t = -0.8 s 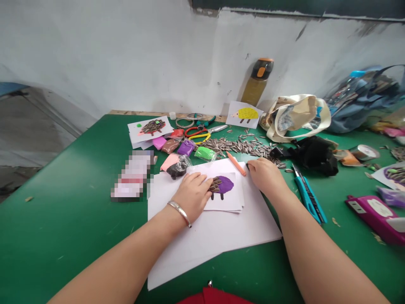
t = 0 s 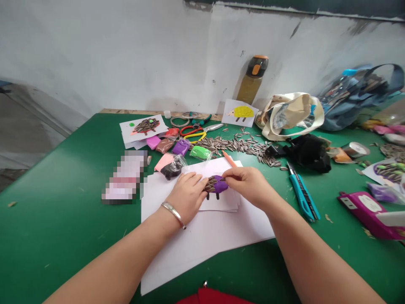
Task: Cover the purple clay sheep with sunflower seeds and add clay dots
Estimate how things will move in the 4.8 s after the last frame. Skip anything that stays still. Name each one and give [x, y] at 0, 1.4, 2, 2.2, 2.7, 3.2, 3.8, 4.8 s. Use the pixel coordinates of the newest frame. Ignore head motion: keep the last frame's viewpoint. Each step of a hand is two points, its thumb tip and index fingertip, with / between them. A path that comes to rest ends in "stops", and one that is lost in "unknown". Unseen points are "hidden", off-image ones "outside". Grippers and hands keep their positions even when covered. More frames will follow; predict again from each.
striped sunflower seed: hidden hidden hidden hidden hidden hidden [255, 165] [226, 177]
right hand: [230, 180]/[223, 184] [221, 182]/[217, 185] [224, 185]/[225, 194] [223, 185]/[224, 194] [222, 186]/[223, 195] [263, 162]/[254, 163] [255, 165]/[249, 166] [233, 177]/[228, 176]

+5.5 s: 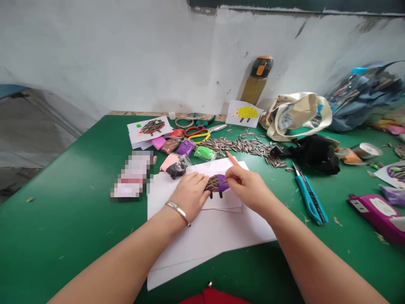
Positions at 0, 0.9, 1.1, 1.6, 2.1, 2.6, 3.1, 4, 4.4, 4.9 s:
striped sunflower seed: [225, 181] [221, 182] [219, 181] [217, 184] [225, 186] [221, 187] [225, 186] hidden hidden hidden
right hand: [232, 180]/[227, 184] [228, 183]/[221, 188] [226, 183]/[221, 188] [224, 185]/[221, 191] [228, 184]/[226, 190] [228, 188]/[228, 197] [232, 181]/[230, 190] [262, 169]/[255, 168] [253, 170]/[245, 172] [252, 164]/[247, 168]

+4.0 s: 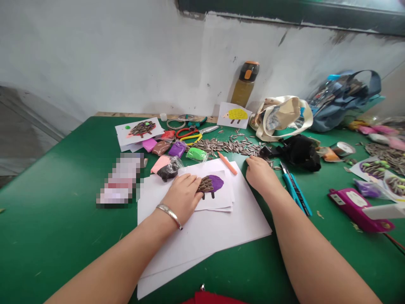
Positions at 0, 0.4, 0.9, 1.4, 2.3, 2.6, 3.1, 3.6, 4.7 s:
striped sunflower seed: hidden [238, 166] [241, 165] [241, 160] [217, 176] [212, 178] [215, 175] [213, 174] [211, 176]
right hand: [252, 168]/[246, 168] [244, 170]/[237, 172] [242, 165]/[238, 169] [244, 163]/[238, 163] [221, 175]/[216, 180] [219, 177]/[212, 182] [221, 176]/[216, 179] [221, 175]/[212, 179] [216, 174]/[211, 182]

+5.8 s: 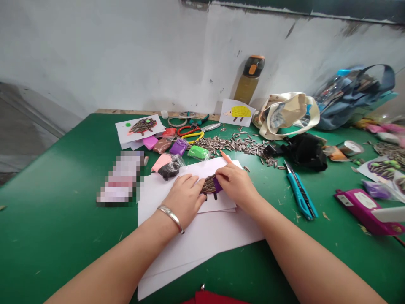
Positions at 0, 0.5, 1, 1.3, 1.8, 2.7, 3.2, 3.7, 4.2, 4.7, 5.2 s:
striped sunflower seed: [246, 169] [246, 169] [246, 169] [246, 169] [246, 169] [245, 168] [246, 170] [246, 164] [227, 169] [219, 176] [216, 176]
right hand: [220, 173]/[216, 179] [219, 174]/[214, 181] [219, 173]/[215, 181] [220, 173]/[215, 181] [224, 170]/[219, 178] [248, 166]/[243, 170] [250, 168]/[246, 173] [252, 167]/[245, 166] [230, 171]/[226, 171] [226, 176]/[219, 182] [224, 175]/[216, 181]

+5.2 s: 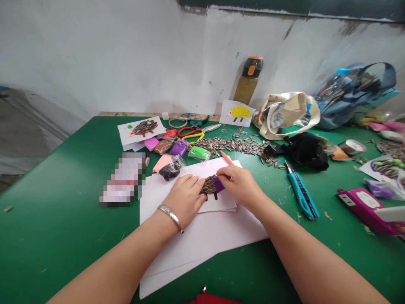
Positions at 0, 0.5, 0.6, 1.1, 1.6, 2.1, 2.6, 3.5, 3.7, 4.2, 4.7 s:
right hand: [224, 175]/[216, 181] [223, 176]/[215, 183] [221, 175]/[214, 182] [219, 176]/[211, 181] [223, 175]/[220, 184] [223, 176]/[219, 184] [223, 178]/[222, 188] [221, 178]/[221, 188] [221, 178]/[220, 188] [241, 166]/[237, 173] [261, 163]/[256, 160]

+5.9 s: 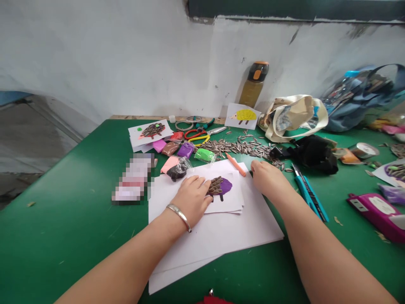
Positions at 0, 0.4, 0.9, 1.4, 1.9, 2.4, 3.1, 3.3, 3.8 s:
striped sunflower seed: [251, 173] [243, 168] [224, 181] stops
right hand: [259, 174]/[252, 173] [247, 166]/[243, 167] [232, 181]/[225, 183] [230, 179]/[222, 183] [229, 179]/[223, 183] [226, 181]/[222, 186] [231, 180]/[232, 192] stops

